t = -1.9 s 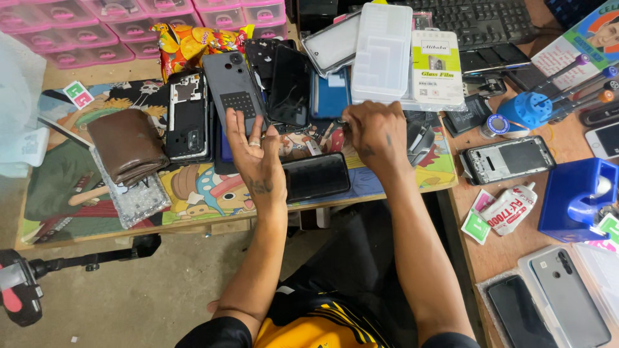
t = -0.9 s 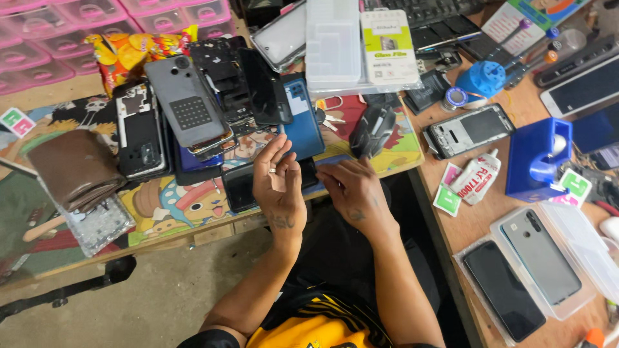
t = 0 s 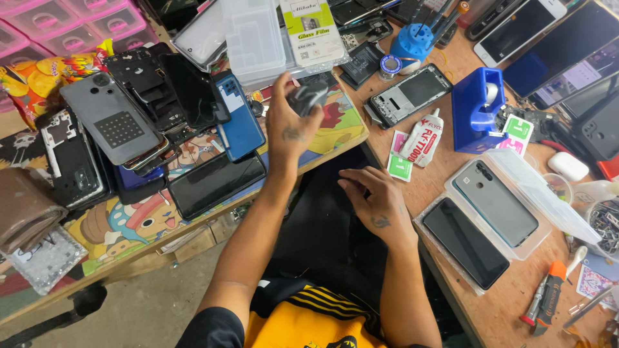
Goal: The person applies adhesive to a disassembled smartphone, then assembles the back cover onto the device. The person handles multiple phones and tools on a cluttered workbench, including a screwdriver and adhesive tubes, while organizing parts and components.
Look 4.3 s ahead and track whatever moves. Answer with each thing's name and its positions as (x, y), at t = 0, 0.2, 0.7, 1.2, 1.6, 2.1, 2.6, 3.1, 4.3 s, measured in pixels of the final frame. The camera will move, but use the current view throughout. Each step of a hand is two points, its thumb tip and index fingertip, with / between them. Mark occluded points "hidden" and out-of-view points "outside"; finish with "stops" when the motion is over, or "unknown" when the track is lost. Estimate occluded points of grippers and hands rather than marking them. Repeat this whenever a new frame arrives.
black computer mouse: (309, 97) (300, 86) (309, 98) (299, 109) stops
black and silver phone chassis: (409, 96) (409, 96) (409, 96) (409, 92) (411, 91) (412, 80) (409, 91) (416, 90) (410, 94)
left hand: (317, 107)/(286, 73) (299, 87)/(272, 65) (310, 118)/(297, 83) (396, 121)/(393, 96) (403, 123)/(400, 97) (407, 102)/(392, 82) (400, 113)/(396, 82) (424, 116)/(424, 83) (460, 188)/(462, 180)
right hand: (341, 183)/(343, 172) (348, 182)/(349, 171) (366, 168)/(369, 156) (359, 191)/(360, 176) (374, 193)/(377, 178) (379, 195)/(383, 178) (380, 194)/(385, 178) (407, 199)/(413, 185) (520, 275)/(547, 274)

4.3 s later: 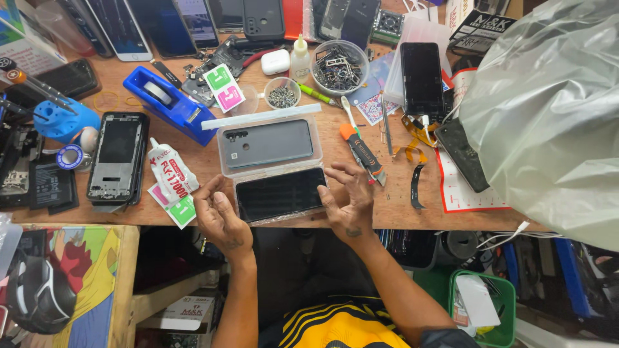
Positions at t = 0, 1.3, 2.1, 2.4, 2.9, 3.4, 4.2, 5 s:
black phone case: (262, 17) (262, 17) (262, 17) (262, 17) (254, 0) outside (354, 93) (404, 151)
left hand: (217, 193)/(217, 180) (218, 188)/(210, 171) (218, 187)/(207, 169) (221, 188)/(208, 168) (219, 190)/(204, 170) (215, 192)/(203, 170) (215, 193)/(209, 176) (356, 175)/(355, 157)
right hand: (321, 189)/(328, 171) (311, 190)/(319, 165) (304, 192)/(315, 162) (323, 157)/(334, 134) (256, 35)/(253, 30) (268, 24)/(265, 29) (380, 149)/(373, 134) (420, 210)/(414, 196)

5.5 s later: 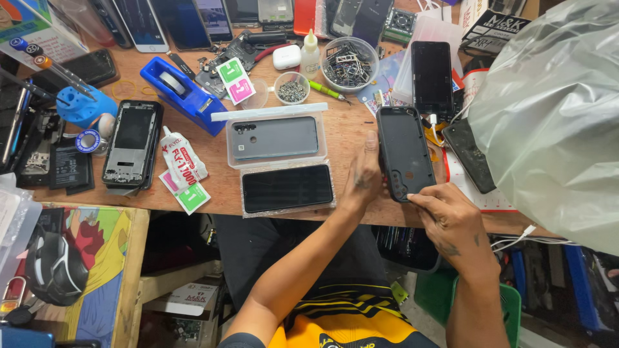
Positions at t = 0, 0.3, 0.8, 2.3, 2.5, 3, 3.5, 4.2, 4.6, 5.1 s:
black phone case: (405, 153) (418, 141) (352, 160) (347, 164) stops
turquoise back cover with grey inside: (275, 137) (275, 137) (275, 137) (277, 141) (277, 140) (274, 137) (265, 126) (264, 121) stops
left hand: (369, 135)/(386, 156) (306, 146)/(327, 126) (216, 196)/(236, 171) (213, 133)/(210, 103) (217, 136)/(211, 105) (216, 137)/(211, 104) (201, 143)/(201, 120) (215, 153)/(218, 134) (260, 165)/(261, 155) (269, 168)/(267, 158)
right hand: (420, 209)/(412, 194) (424, 201)/(420, 188) (364, 212)/(359, 201) (293, 161)/(295, 122) (295, 156)/(290, 131) (291, 158)/(282, 137) (288, 137)/(284, 131) (286, 116)/(281, 109) (286, 115)/(284, 108) (298, 110)/(293, 104)

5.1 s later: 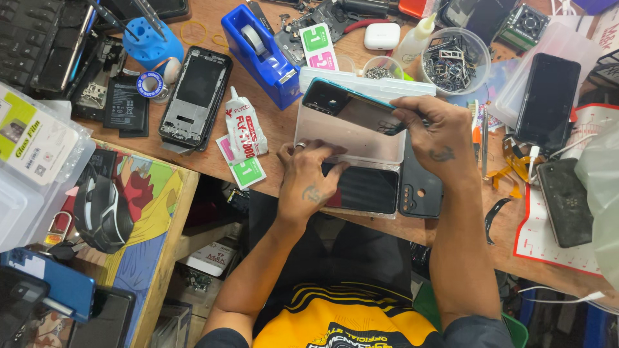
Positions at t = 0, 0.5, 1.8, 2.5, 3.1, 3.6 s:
turquoise back cover with grey inside: (354, 108) (358, 114) (345, 128) (348, 128) (404, 121) (456, 130)
left hand: (346, 164)/(344, 152) (336, 154)/(335, 145) (305, 135)/(299, 119) (314, 145)/(306, 120) (306, 145)/(305, 125) (308, 144)/(299, 120)
right hand: (400, 111)/(396, 102) (399, 115)/(395, 104) (358, 155)/(361, 131) (358, 140)/(364, 112) (412, 117)/(419, 113) (465, 124)/(447, 116)

